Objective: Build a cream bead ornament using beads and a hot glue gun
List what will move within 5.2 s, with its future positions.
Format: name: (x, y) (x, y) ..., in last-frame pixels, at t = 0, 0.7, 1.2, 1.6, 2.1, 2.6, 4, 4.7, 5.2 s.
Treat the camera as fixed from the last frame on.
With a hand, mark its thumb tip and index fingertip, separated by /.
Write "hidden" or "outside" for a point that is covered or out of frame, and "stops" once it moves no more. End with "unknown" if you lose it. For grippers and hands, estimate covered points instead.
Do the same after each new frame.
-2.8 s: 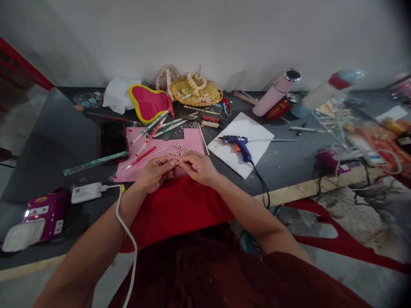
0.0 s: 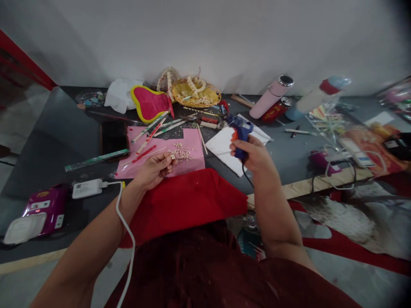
blue hot glue gun: (241, 133) (200, 152) (200, 152) (200, 153) (239, 136) (236, 141) stops
small cream bead ornament: (173, 157) (169, 153) (169, 153) (170, 152) (168, 152) (169, 154) (178, 161) stops
left hand: (172, 159)/(174, 160) (169, 155)/(170, 157) (169, 155)/(170, 157) (169, 155)/(168, 158) (169, 155)/(167, 158) (169, 157)/(168, 159) (177, 162)/(178, 163) (179, 164)/(180, 165) (180, 165)/(181, 166)
right hand: (233, 143)/(232, 139) (201, 162)/(199, 159) (201, 163)/(199, 160) (201, 163)/(198, 159) (237, 140)/(238, 146) (203, 156)/(200, 154) (184, 163)/(180, 164) (180, 169)/(177, 161) (182, 166)/(177, 162)

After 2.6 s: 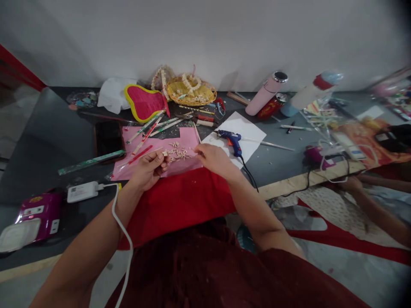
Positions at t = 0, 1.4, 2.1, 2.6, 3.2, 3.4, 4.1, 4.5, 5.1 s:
small cream bead ornament: (165, 154) (174, 160) stops
left hand: (165, 157)/(164, 159) (174, 162)/(175, 162) (175, 163)/(176, 165) (177, 165)/(177, 165) (176, 165)/(177, 164) (177, 165)/(177, 164) (177, 164)/(178, 164) (177, 165)/(176, 167) (176, 164)/(175, 168)
right hand: (200, 154)/(197, 153) (181, 163)/(177, 164) (177, 169)/(173, 160) (179, 165)/(174, 161) stops

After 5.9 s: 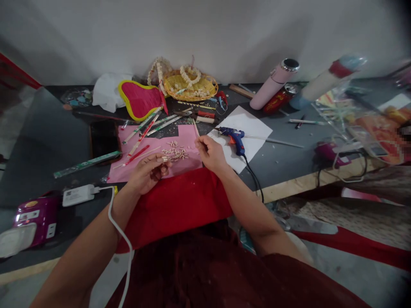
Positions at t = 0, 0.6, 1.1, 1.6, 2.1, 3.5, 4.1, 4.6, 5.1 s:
blue hot glue gun: (235, 136) (235, 136) (235, 136) (235, 135) (232, 130) (195, 152) (195, 152) (234, 133) (231, 137)
right hand: (197, 144)/(194, 144) (182, 160)/(180, 155) (206, 153)/(206, 159) (235, 142)/(240, 147) (229, 139)/(228, 137) (201, 160)/(198, 160) (203, 158)/(198, 158) (235, 132)/(239, 142) (189, 158)/(186, 157)

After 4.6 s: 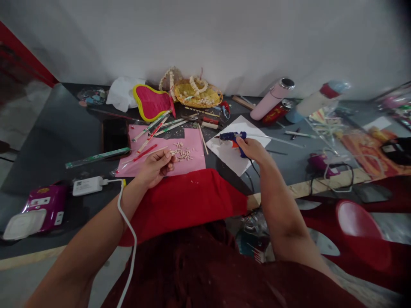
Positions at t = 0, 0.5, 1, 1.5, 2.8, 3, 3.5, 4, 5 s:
small cream bead ornament: (173, 153) (175, 155) (178, 159) (179, 159) (180, 163) stops
left hand: (173, 155)/(172, 159) (174, 158)/(175, 161) (179, 161)/(181, 161) (179, 162)/(181, 162) (179, 165)/(181, 166) (180, 165)/(180, 167) (179, 164)/(179, 165) stops
right hand: (238, 138)/(241, 148) (194, 158)/(191, 158) (188, 157)/(184, 157) (187, 160)/(182, 160) (182, 165)/(178, 162) (181, 166)/(177, 164) (180, 169)/(177, 162) (183, 165)/(181, 154) (182, 167)/(182, 162)

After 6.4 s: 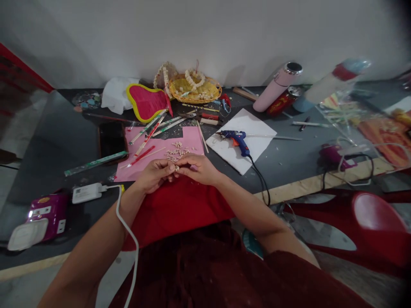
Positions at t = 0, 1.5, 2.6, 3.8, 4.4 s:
small cream bead ornament: (177, 168) (178, 164) (179, 164) (178, 167) (174, 159)
left hand: (176, 168)/(175, 172) (177, 167)/(180, 166) (177, 166)/(177, 169) (179, 170)/(179, 169) (172, 161)/(174, 161)
right hand: (179, 171)/(174, 167) (180, 169)/(176, 164) (179, 168)/(177, 164) (179, 169)/(176, 167) (195, 149)/(190, 146)

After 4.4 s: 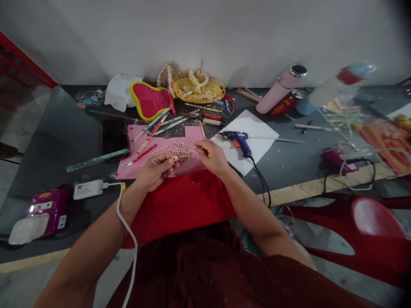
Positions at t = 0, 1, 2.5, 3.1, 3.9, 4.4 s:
small cream bead ornament: (176, 158) (179, 162) (180, 165) (180, 166) (178, 167) (178, 163)
left hand: (175, 160)/(176, 160) (178, 165)/(178, 166) (179, 168)/(182, 167) (180, 167)/(182, 166) (178, 168)/(179, 169) (178, 167)/(177, 167)
right hand: (198, 149)/(193, 146) (184, 165)/(178, 155) (179, 171)/(176, 161) (180, 168)/(177, 164) (179, 169)/(176, 167) (181, 167)/(177, 162)

